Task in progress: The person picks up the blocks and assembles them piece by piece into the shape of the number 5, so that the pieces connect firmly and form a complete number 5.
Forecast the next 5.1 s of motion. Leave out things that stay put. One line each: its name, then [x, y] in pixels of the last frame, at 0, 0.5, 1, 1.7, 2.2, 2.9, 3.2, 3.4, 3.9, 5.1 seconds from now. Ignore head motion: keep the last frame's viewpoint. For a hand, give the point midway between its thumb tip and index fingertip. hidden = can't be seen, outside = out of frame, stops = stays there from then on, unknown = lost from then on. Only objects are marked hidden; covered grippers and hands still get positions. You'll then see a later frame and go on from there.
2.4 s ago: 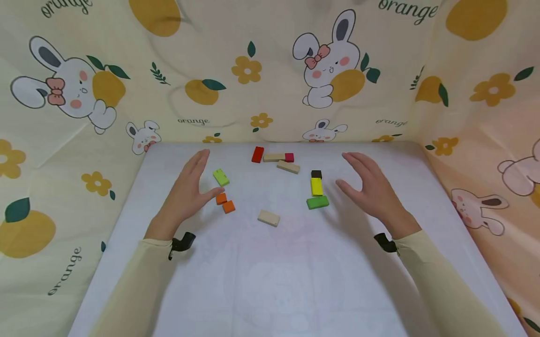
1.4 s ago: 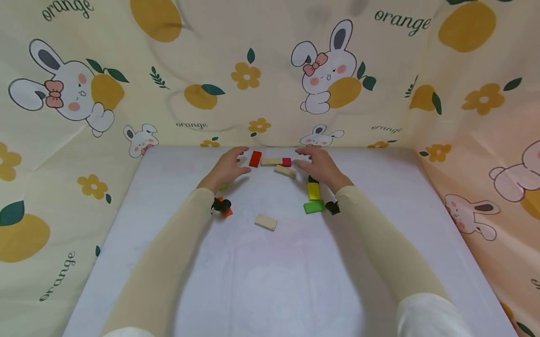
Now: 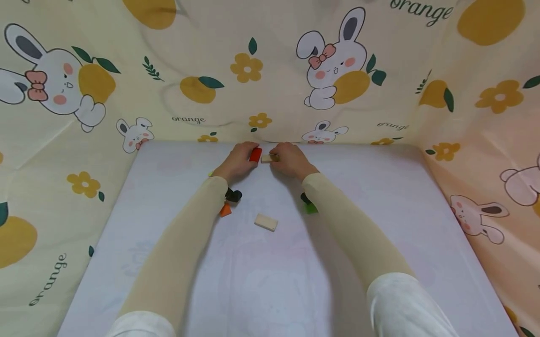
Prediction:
left hand: [263, 155] [261, 158] [262, 160] [263, 159] [264, 153] [273, 163] stops
right hand: [276, 160] [275, 159] [274, 156] [273, 156] [282, 146] [296, 155] [294, 157] [293, 159] [291, 157] [292, 153]

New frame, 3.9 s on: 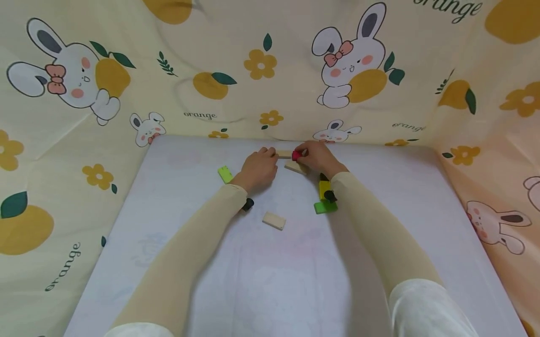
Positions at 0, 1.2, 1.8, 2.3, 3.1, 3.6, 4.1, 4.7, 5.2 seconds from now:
light green block: [225, 174] [225, 174] [225, 174] [225, 174] [226, 174] [227, 175] [233, 175] [250, 173] [261, 173]
left hand: [281, 162] [280, 162] [283, 158] [256, 139] [231, 175] [233, 176] [240, 176] [256, 174] [267, 173]
right hand: [302, 156] [303, 152] [307, 147] [305, 147] [277, 157] stops

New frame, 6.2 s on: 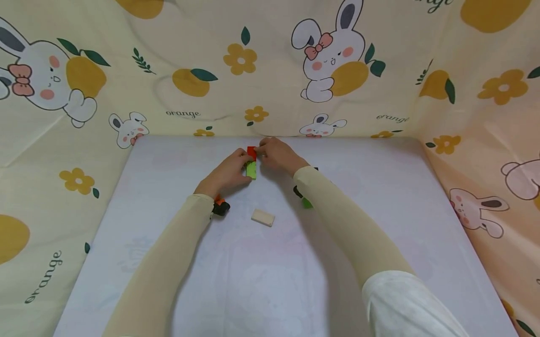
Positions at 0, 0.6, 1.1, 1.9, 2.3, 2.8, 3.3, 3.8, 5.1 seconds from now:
plain wooden block: [282, 163] [282, 163] [282, 163] [282, 163] [282, 163] [280, 163] [279, 164] [272, 168] [263, 175]
right hand: [264, 153] [264, 154] [265, 154] [273, 145] [288, 154] [289, 162] [287, 164] [280, 167] [270, 176]

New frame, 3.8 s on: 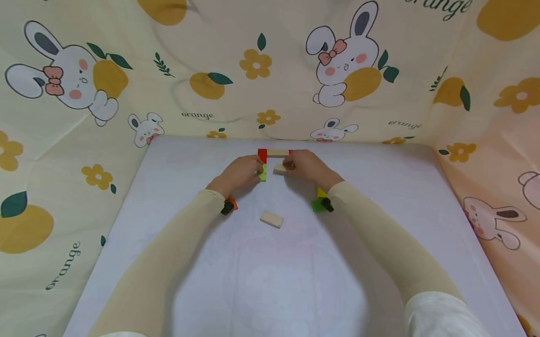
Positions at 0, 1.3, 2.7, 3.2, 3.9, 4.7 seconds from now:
left hand: [265, 177] [265, 176] [275, 176] [279, 186] stops
right hand: [290, 170] [280, 178] [282, 177] [288, 168] [328, 168] [330, 175]

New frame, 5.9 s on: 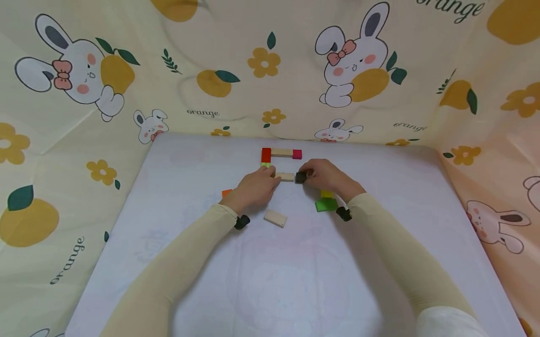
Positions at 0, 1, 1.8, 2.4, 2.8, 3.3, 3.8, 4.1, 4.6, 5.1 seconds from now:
yellow rectangular block: [327, 194] [327, 194] [327, 194] [327, 194] [326, 188] [326, 188] [325, 188] [323, 187] [315, 187] [305, 189]
right hand: [307, 177] [304, 178] [308, 173] [328, 176] [330, 185] [330, 189] [329, 189] [327, 188] [319, 187] [308, 189]

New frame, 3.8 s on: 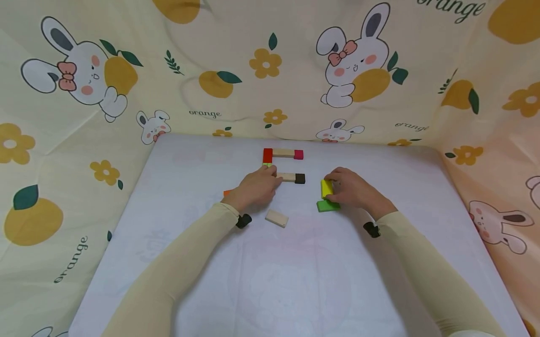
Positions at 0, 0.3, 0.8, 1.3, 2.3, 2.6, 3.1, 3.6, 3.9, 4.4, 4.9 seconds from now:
yellow rectangular block: [327, 188] [325, 187] [316, 187] [306, 189] [301, 191] stops
right hand: [331, 189] [328, 188] [320, 187] [310, 189] [305, 193] [303, 193] [304, 194] [306, 185] stops

